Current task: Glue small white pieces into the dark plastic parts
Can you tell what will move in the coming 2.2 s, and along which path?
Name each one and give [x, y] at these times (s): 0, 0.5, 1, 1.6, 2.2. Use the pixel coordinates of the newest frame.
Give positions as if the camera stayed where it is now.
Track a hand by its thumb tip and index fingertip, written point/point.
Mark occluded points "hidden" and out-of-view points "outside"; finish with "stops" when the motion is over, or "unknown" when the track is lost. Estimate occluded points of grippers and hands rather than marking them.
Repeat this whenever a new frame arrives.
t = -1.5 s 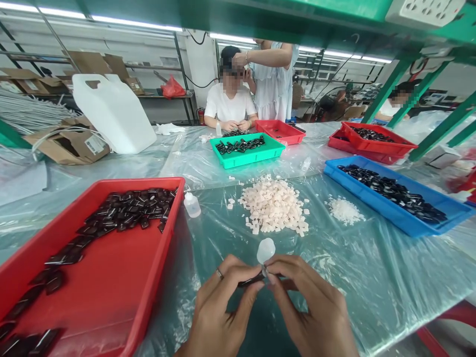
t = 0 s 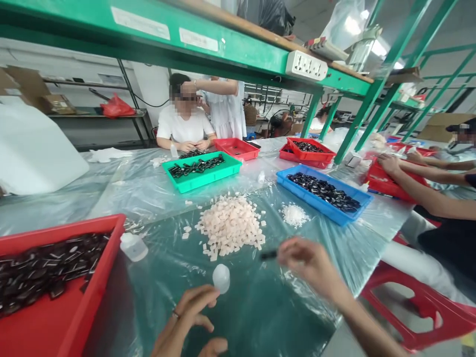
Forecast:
small translucent glue bottle: [221, 279] [221, 279] [221, 279] [215, 295] [223, 244]
right hand: [282, 254]/[280, 252] [316, 233]/[313, 233] [250, 294]/[243, 273] [214, 300]/[215, 285] [224, 254]/[224, 244]

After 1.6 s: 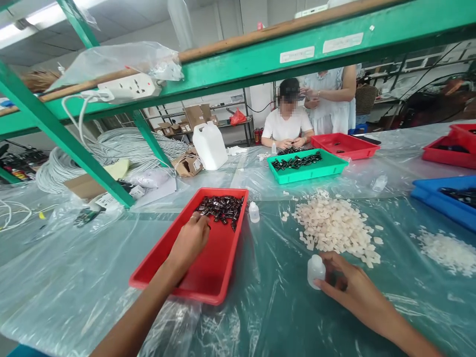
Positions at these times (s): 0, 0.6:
small translucent glue bottle: [316, 272] [331, 234]
left hand: [217, 222]/[215, 219] [311, 244]/[305, 238]
right hand: [317, 274]/[316, 264] [334, 241]/[332, 234]

